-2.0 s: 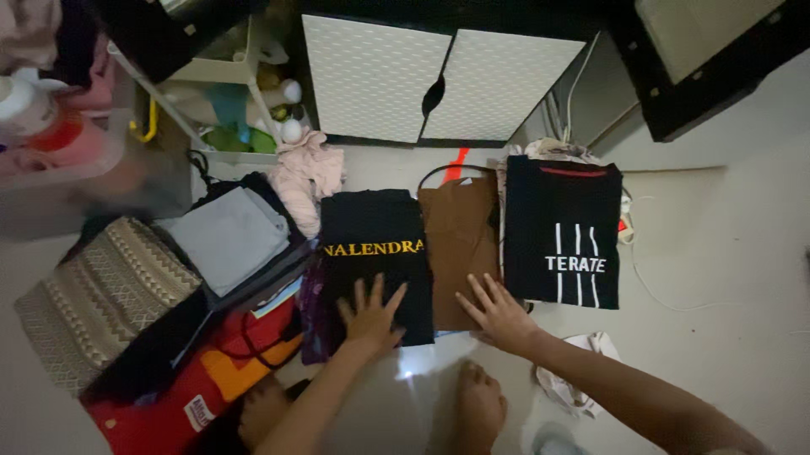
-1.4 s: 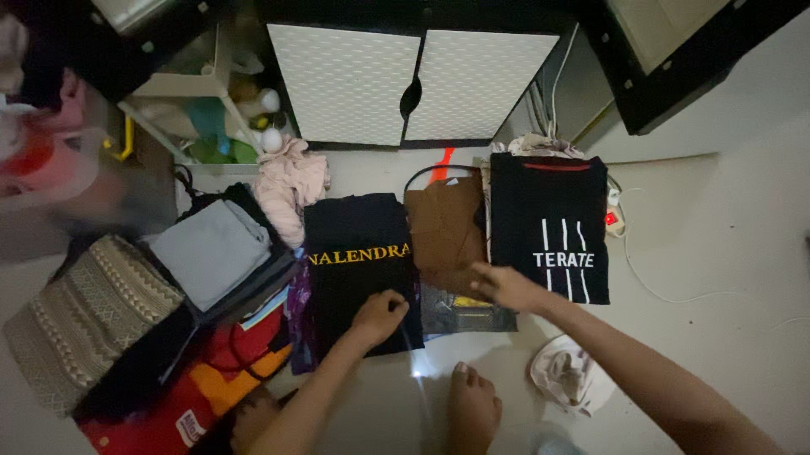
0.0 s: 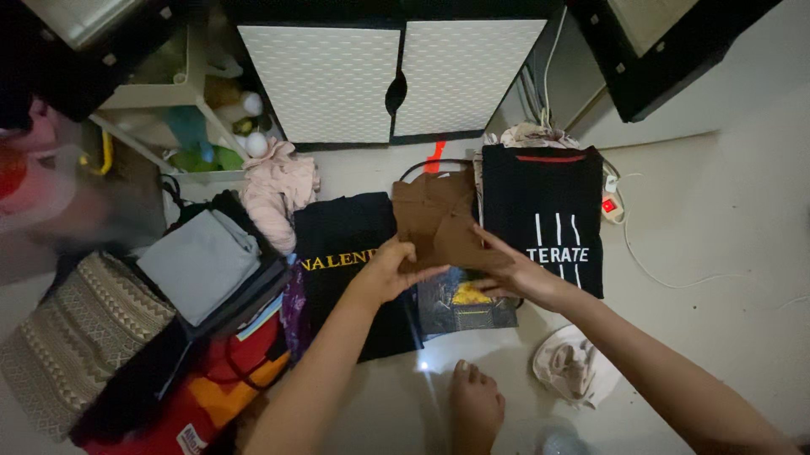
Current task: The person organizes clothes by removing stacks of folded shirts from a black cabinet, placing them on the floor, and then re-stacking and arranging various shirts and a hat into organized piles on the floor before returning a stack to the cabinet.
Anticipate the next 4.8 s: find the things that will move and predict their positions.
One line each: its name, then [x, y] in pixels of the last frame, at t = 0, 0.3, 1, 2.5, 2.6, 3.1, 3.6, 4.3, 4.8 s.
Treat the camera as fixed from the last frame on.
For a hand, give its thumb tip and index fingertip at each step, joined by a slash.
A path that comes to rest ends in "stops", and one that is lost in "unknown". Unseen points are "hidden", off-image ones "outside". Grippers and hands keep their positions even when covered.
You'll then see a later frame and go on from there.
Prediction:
white T-shirt with yellow and dark graphic: [466, 301] [466, 301] [451, 292] [479, 254] [457, 231] [340, 263] [350, 262] [345, 258] [343, 261]
left hand: [414, 257]/[421, 232] [403, 242]/[432, 231] [414, 247]/[418, 231] [399, 307]/[412, 308] [390, 324]/[400, 315] [293, 276]/[317, 284] [323, 297]/[323, 293] [316, 333]/[313, 323] [331, 330]/[299, 306]
right hand: [490, 280]/[478, 241] [498, 268]/[474, 241] [456, 326]/[448, 290] [490, 208]/[459, 203] [471, 184]/[446, 178] [366, 327]/[347, 311] [388, 300]/[405, 280] [401, 311]/[405, 301] [405, 311]/[398, 282]

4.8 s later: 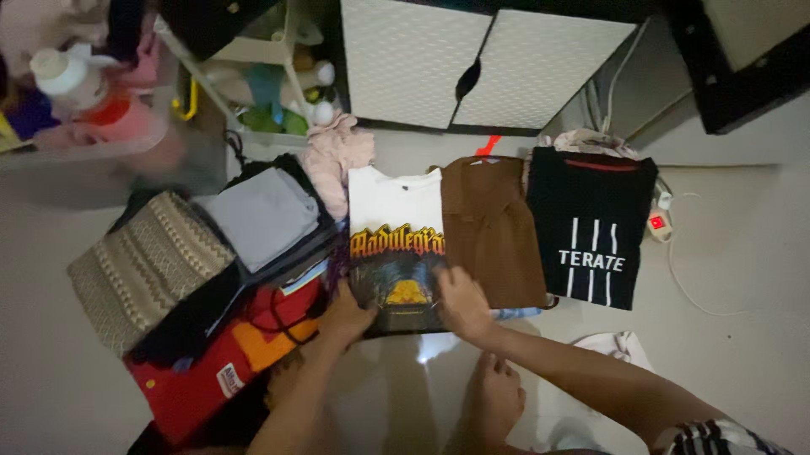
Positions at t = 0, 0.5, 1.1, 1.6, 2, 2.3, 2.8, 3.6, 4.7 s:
white T-shirt with yellow and dark graphic: [397, 248] [401, 175] stops
black TERATE T-shirt: [590, 227] [590, 227] [598, 225] [577, 241] [532, 225] [469, 180] [399, 241] [400, 257] [427, 249]
left hand: [372, 313]/[343, 285] [489, 301]/[492, 264] [524, 285]/[518, 263] [517, 225]/[546, 233] [481, 212]/[518, 207] [388, 183]/[417, 171] [358, 288]/[357, 276] [359, 316]/[350, 303] [485, 275]/[474, 276]
right hand: [446, 305]/[443, 276] [533, 290]/[530, 254] [581, 283]/[577, 268] [576, 278]/[563, 261] [567, 238]/[555, 232] [516, 188]/[515, 158] [438, 285]/[436, 255] [451, 314]/[451, 288] [558, 292]/[558, 254]

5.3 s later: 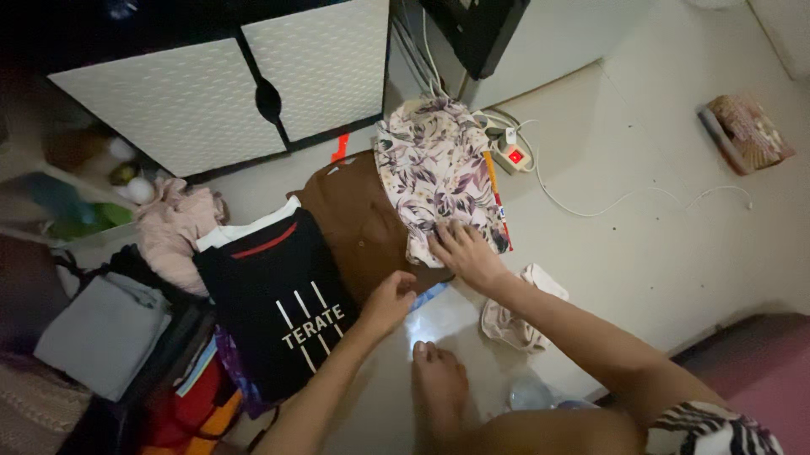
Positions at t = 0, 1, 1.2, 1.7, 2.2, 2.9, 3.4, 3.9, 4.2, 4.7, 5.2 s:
folded floral and red clothes bundle: [440, 183] [444, 157] [440, 159] [424, 170] [415, 223] [370, 216] [380, 236] [377, 233] [372, 229] stops
white T-shirt with black gothic lettering: hidden [465, 220] [454, 177] [454, 177] [454, 177] [454, 177] [454, 177] [454, 177] [454, 177] [462, 178] [460, 155]
black T-shirt with white heart emblem: hidden [470, 242] hidden hidden hidden hidden hidden hidden hidden hidden [475, 192]
left hand: [414, 293]/[413, 279] [419, 303]/[415, 286] [413, 302]/[409, 285] [360, 232]/[406, 233] [376, 250]/[406, 235] [342, 263]/[362, 257] [364, 292]/[357, 276] [379, 293]/[355, 276] [405, 293]/[382, 260] [429, 276]/[419, 247] [464, 232]/[450, 204]
right hand: [453, 256]/[435, 233] [467, 207]/[466, 193] [469, 202]/[470, 199] [441, 221]/[427, 194] [455, 229]/[461, 235] [411, 219]/[416, 185] [429, 238]/[428, 207] [441, 253]/[436, 221] [459, 246]/[460, 207] [478, 224]/[511, 207] [478, 193]/[475, 189]

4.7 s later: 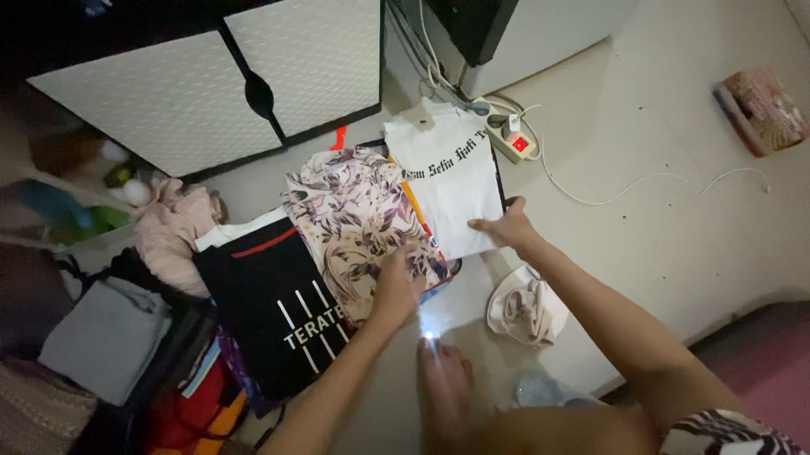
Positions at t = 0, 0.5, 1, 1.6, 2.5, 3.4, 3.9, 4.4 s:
white T-shirt with black gothic lettering: [449, 179] [440, 160] [443, 165] [444, 176] [369, 66] [320, 191] [437, 184] [447, 190]
black T-shirt with white heart emblem: hidden [465, 192] [480, 194] [492, 196] [418, 105] [381, 239] [339, 232] [339, 232]
left hand: [419, 278]/[409, 248] [455, 233]/[441, 203] [418, 217]/[420, 224] [456, 246]/[435, 212] [388, 107]/[372, 50] [361, 222]/[361, 198] [481, 270]/[487, 230] [436, 281]/[437, 247]
right hand: [471, 222]/[505, 204] [469, 192]/[466, 187] [451, 237]/[459, 211] [454, 230]/[456, 215] [383, 120]/[343, 116] [428, 210]/[432, 196] [463, 166]/[454, 168] [477, 193]/[480, 163]

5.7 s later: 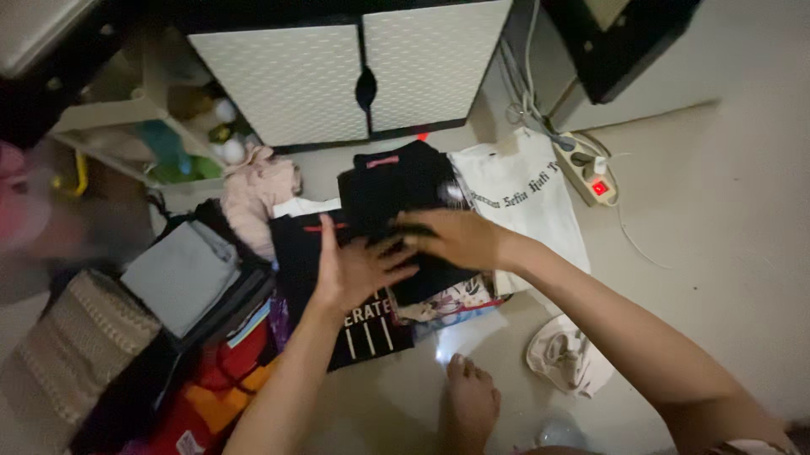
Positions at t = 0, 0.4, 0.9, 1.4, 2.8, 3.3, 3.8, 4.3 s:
black T-shirt with white heart emblem: [405, 209] [361, 230] [337, 268] [341, 271] [342, 264] [345, 264] [342, 267] [326, 279]
left hand: [336, 224]/[383, 231] [314, 241]/[329, 236] [306, 310]/[307, 293] [317, 317]/[306, 298] [388, 307]/[368, 257] [351, 259]/[348, 238] [294, 252]/[291, 243] [319, 322]/[297, 315]
right hand: [414, 240]/[404, 218] [417, 216]/[411, 210] [386, 282]/[387, 259] [398, 302]/[397, 279] [428, 306]/[409, 265] [373, 242]/[385, 217] [385, 228]/[397, 222] [395, 321]/[398, 304]

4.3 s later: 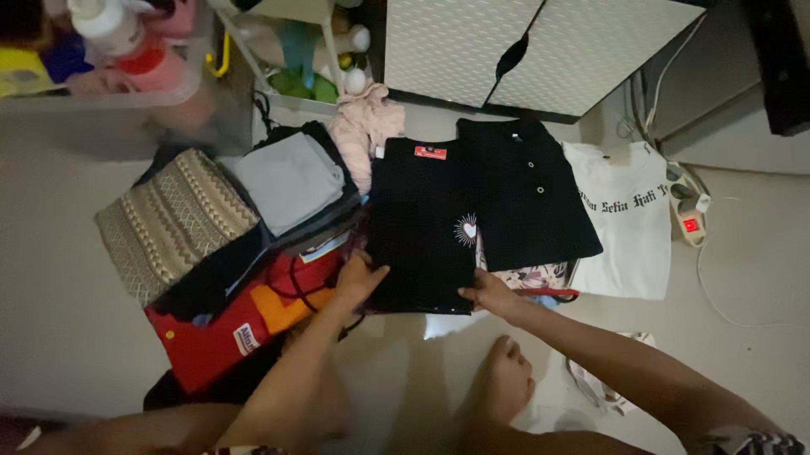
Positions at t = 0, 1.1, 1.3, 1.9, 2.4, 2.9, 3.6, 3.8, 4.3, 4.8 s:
black T-shirt with white heart emblem: [423, 227] [408, 244] [410, 243] [460, 250] [460, 250] [460, 250] [460, 250] [460, 250] hidden hidden
black buttoned shirt: [529, 193] [529, 193] [529, 193] [529, 193] [541, 176] [535, 201] [471, 125] [425, 213] [423, 227] [424, 221]
left hand: [384, 264]/[364, 250] [380, 290]/[370, 291] [379, 296]/[368, 298] [413, 277]/[400, 273] [490, 216]/[509, 235] [513, 236]/[514, 220] [406, 164]/[417, 130] [378, 251]/[383, 237] [371, 287]/[365, 283] [374, 287]/[368, 281]
right hand: [458, 290]/[462, 275] [464, 302]/[469, 303] [464, 305]/[472, 309] [495, 285]/[498, 253] [558, 232]/[561, 211] [577, 234]/[564, 243] [539, 125]/[559, 107] [462, 238]/[463, 219] [461, 290]/[464, 280] [457, 294]/[464, 282]

